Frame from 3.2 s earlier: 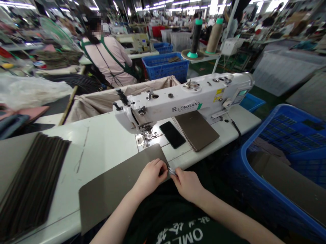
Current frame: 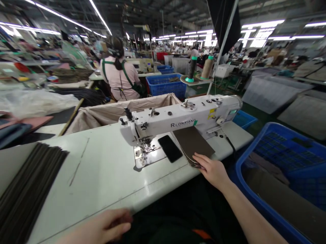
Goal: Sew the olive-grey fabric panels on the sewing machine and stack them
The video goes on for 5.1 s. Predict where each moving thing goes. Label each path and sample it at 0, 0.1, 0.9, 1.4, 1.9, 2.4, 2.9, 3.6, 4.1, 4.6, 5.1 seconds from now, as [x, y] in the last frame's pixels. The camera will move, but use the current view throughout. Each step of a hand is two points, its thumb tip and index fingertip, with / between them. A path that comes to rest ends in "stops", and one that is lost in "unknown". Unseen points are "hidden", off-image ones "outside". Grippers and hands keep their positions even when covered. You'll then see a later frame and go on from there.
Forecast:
olive-grey fabric panel: [10, 169] [10, 169] [126, 201] [127, 200] [132, 188] [132, 185] [131, 185] [131, 186] [130, 186] [128, 177] [127, 168]
small metal thread snips: [197, 165] [198, 164] [147, 169] [142, 167] [147, 166] stops
right hand: [202, 165]/[194, 156] [204, 165]/[195, 157] [153, 170]/[145, 163] [148, 165]/[140, 157] [151, 166]/[145, 159] stops

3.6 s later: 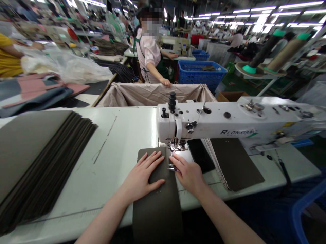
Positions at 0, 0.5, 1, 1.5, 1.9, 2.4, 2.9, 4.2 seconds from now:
olive-grey fabric panel: [155, 191] [153, 193] [151, 181] [151, 168] [153, 154] [151, 142] [149, 132] [151, 129]

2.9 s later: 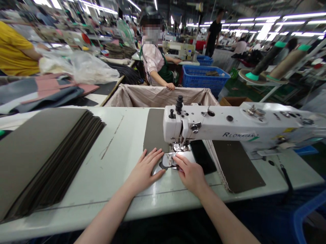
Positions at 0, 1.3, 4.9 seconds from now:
left hand: [164, 171]/[166, 154] [167, 165]/[169, 148] unknown

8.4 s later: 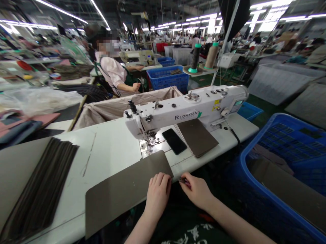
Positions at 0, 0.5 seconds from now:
small metal thread snips: [183, 181] [175, 179]

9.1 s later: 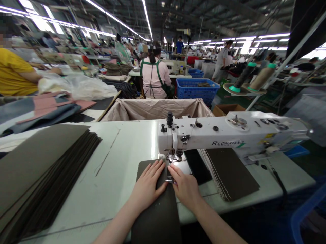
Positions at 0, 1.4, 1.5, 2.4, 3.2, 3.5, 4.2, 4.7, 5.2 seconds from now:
olive-grey fabric panel: [155, 202] [153, 201] [154, 200] [153, 174] [151, 153] [151, 145] [151, 140] stops
left hand: [165, 182]/[167, 164] [162, 178]/[167, 167] [161, 178]/[166, 168] [159, 177]/[165, 168] [158, 175]/[164, 167] [158, 174]/[163, 165] [158, 174]/[162, 161] stops

